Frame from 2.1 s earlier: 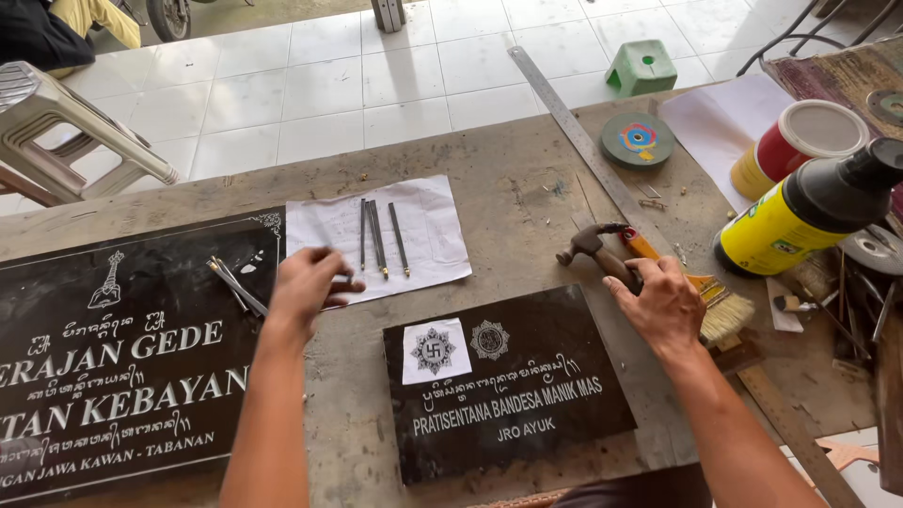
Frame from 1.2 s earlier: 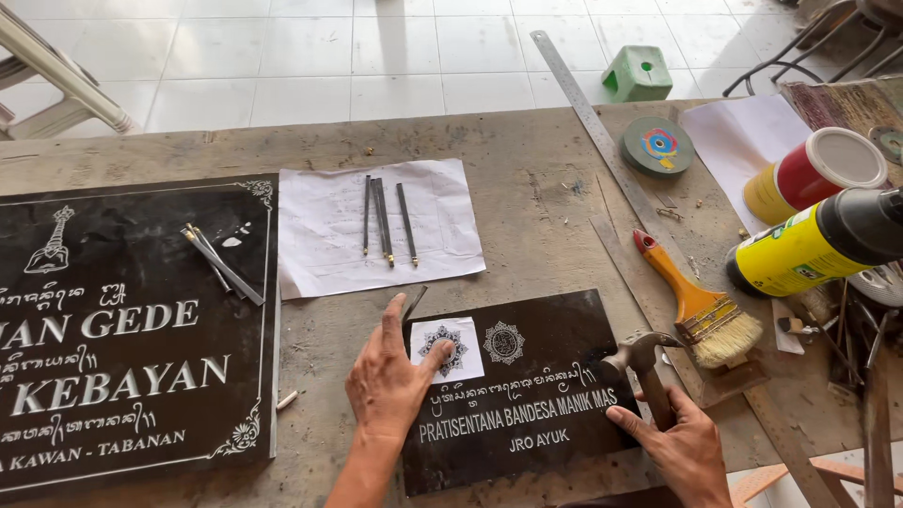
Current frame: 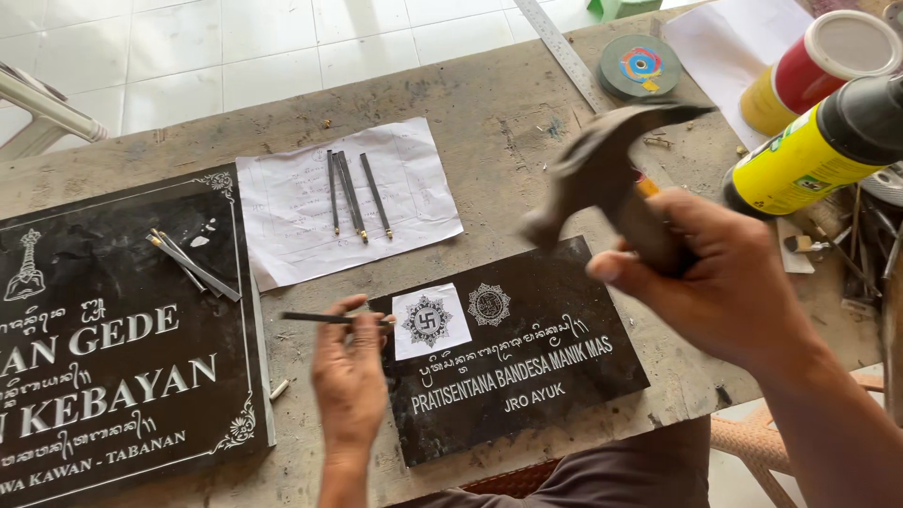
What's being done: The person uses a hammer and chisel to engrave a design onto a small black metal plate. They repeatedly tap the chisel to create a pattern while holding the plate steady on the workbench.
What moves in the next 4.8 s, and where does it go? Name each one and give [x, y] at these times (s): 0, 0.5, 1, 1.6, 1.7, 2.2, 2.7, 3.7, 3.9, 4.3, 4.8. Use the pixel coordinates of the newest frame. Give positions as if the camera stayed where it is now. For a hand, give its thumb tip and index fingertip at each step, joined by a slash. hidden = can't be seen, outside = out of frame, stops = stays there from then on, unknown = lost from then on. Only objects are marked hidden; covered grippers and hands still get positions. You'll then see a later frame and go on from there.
claw hammer: [635, 219] [465, 275] [551, 275] [471, 288] [473, 288] [629, 259] [522, 274] [421, 290] [405, 287] [391, 264] [388, 260]
thin metal chisel: [333, 319] [399, 318] [358, 342] [362, 347] [362, 345] [290, 331] [353, 320] hidden hidden [392, 311] [399, 305]
left hand: [365, 324]/[363, 302] [426, 312]/[412, 322] [372, 347]/[359, 343] [402, 344]/[340, 325] [401, 345]/[336, 322] [328, 328]/[347, 310] [377, 314]/[367, 305] [411, 325]/[401, 314] [409, 327]/[406, 326] [415, 307]/[396, 294] [419, 303]/[403, 296]
right hand: [604, 261]/[637, 256] [473, 300]/[484, 261] [519, 306]/[549, 305] [456, 335]/[495, 314] [458, 332]/[497, 312] [595, 286]/[607, 277] [510, 306]/[521, 268] [418, 316]/[441, 273] [401, 307]/[436, 271] [383, 287]/[413, 250] [386, 283]/[407, 246]

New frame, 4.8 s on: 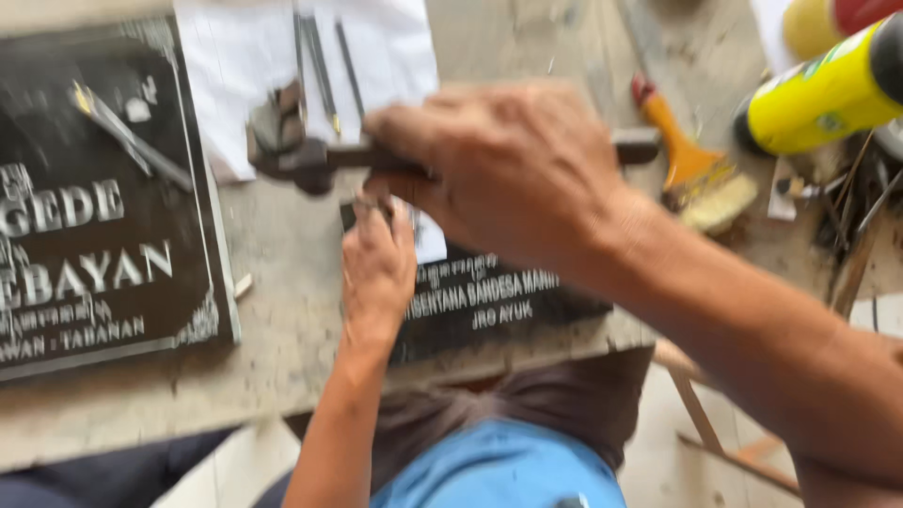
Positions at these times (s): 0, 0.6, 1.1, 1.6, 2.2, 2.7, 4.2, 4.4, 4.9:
claw hammer: [370, 155] [396, 172] [401, 178] [399, 172] [411, 176] [416, 168] [462, 154] [438, 165] [380, 181]
thin metal chisel: [378, 206] [379, 204] [385, 204] [384, 206] [390, 203] [392, 202] [342, 180] [339, 200] [364, 202]
left hand: [400, 206]/[384, 197] [404, 207]/[388, 207] [410, 212]/[392, 202] [413, 215]/[395, 209] [415, 218]/[399, 204] [416, 221]/[402, 201] [378, 199]/[371, 187] [371, 202]/[346, 190] [388, 209]/[372, 200]
right hand: [367, 182]/[393, 140] [384, 196]/[406, 153] [388, 200]/[404, 152] [389, 198]/[404, 150] [397, 198]/[410, 151] [406, 192]/[415, 139] [446, 184]/[447, 131] [425, 189]/[422, 131] [374, 211]/[375, 151]

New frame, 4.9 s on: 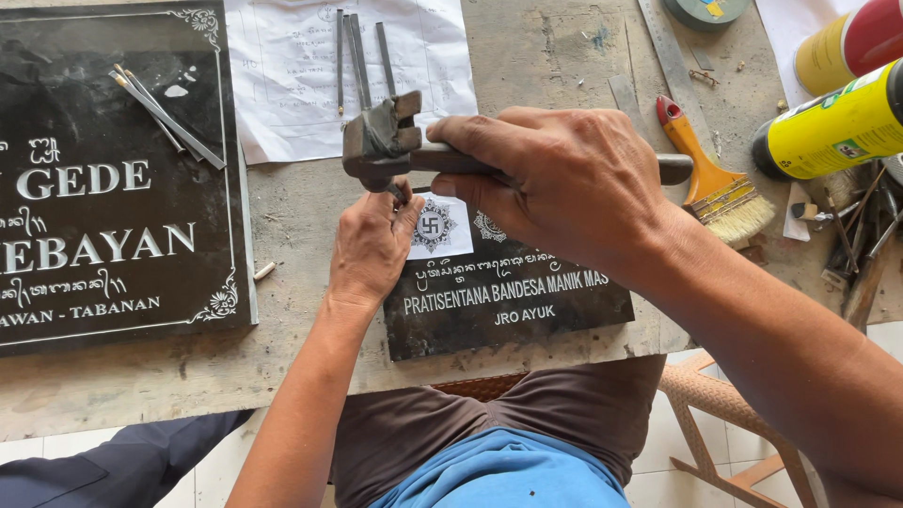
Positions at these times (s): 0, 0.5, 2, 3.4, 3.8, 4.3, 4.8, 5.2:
claw hammer: [442, 157] [427, 146] [452, 144] [489, 121] [490, 122] [501, 115] [513, 110] [509, 120]
thin metal chisel: [397, 193] [390, 190] [408, 188] [419, 166] [431, 168] [439, 169] [433, 162] [442, 170]
left hand: [419, 201]/[404, 192] [413, 199]/[401, 192] [427, 196]/[412, 182] [439, 193]/[429, 185] [443, 196]/[432, 187] [443, 196]/[434, 186] [444, 193]/[436, 179] [448, 196]/[441, 181]
right hand: [435, 186]/[439, 128] [420, 173]/[422, 117] [445, 165]/[451, 115] [467, 146]/[474, 96] [471, 144]/[479, 103] [478, 138]/[490, 99] [491, 136]/[503, 95] [488, 141]/[497, 101]

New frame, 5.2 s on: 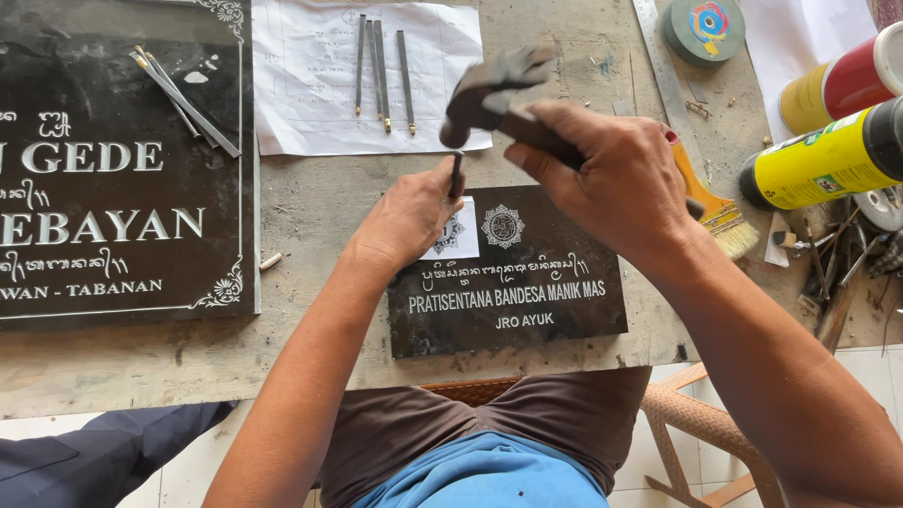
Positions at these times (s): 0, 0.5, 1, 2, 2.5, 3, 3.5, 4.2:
claw hammer: [533, 133] [537, 139] [546, 141] [536, 166] [515, 147] [482, 146] [464, 157] [520, 158]
thin metal chisel: [456, 176] [457, 179] [462, 180] [413, 183] [412, 180] [416, 184] [410, 189] [392, 172]
left hand: [459, 202]/[454, 187] [462, 205]/[458, 188] [463, 205]/[458, 193] [436, 200]/[421, 184] [433, 200]/[421, 186] [436, 203]/[422, 185] [431, 201]/[420, 196] [418, 191]/[405, 175]
right hand: [512, 151]/[522, 114] [520, 152]/[530, 119] [530, 156]/[542, 114] [519, 184]/[528, 134] [495, 167]/[501, 120] [473, 164]/[480, 122] [456, 172]/[469, 135] [498, 180]/[504, 130]

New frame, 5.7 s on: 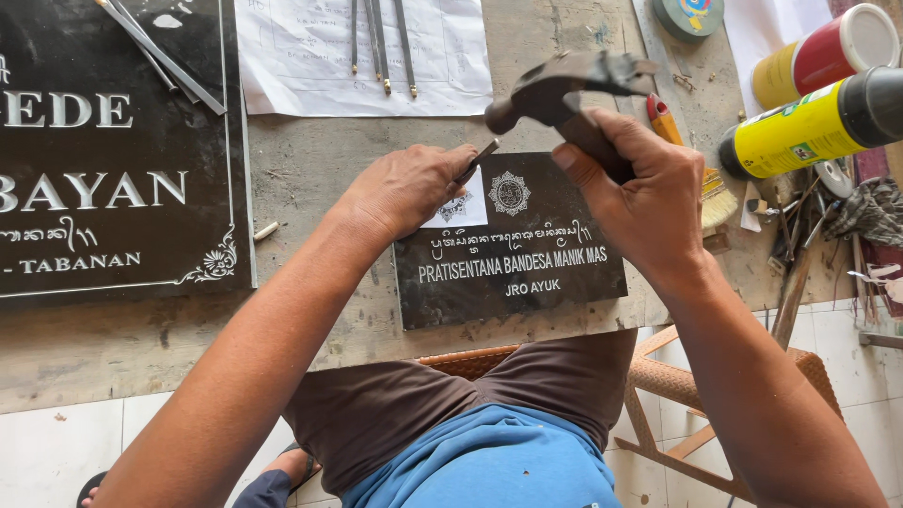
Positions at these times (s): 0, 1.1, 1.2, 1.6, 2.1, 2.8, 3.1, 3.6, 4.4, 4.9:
claw hammer: [587, 137] [565, 121] [562, 117] [564, 118] [557, 126] [550, 132] [546, 142] [545, 136] [551, 127] [624, 130]
thin metal chisel: [476, 161] [454, 161] [453, 157] [450, 166] [443, 167] [445, 174] [445, 178] [450, 174] [446, 173] [249, 100]
left hand: [462, 194]/[459, 172] [453, 197]/[449, 172] [454, 196]/[446, 178] [455, 194]/[445, 181] [456, 199]/[445, 181] [459, 199]/[452, 182] [461, 198]/[451, 187] [467, 200]/[456, 185] [464, 192]/[448, 187] [321, 93]/[302, 97]
right hand: [557, 157]/[572, 118] [540, 141]/[555, 98] [538, 139]/[551, 98] [539, 142]/[550, 99] [540, 153]/[547, 106] [534, 161]/[542, 109] [536, 154]/[544, 108] [536, 155]/[544, 114] [539, 156]/[549, 114] [603, 147]/[610, 103]

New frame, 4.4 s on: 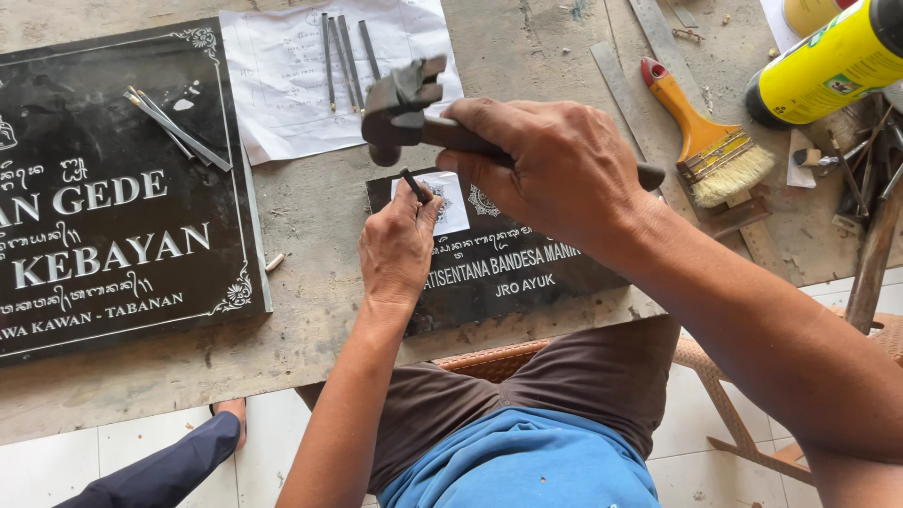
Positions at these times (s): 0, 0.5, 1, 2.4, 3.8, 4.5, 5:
claw hammer: [454, 135] [532, 123] [517, 127] [491, 155] [492, 116] [504, 126] [491, 151]
thin metal chisel: [416, 188] [197, 168] [395, 163] [362, 158] [328, 136] [355, 144] [386, 154]
left hand: [438, 202]/[420, 200] [257, 149]/[243, 155] [416, 181]/[402, 169] [397, 170]/[381, 160] [369, 146]/[359, 137] [389, 154]/[378, 151] [415, 176]/[404, 159]
right hand: [444, 165]/[454, 123] [511, 144]/[515, 98] [495, 156]/[499, 109] [465, 186]/[488, 156] [468, 148]/[478, 104] [476, 159]/[490, 116] [454, 186]/[465, 137]

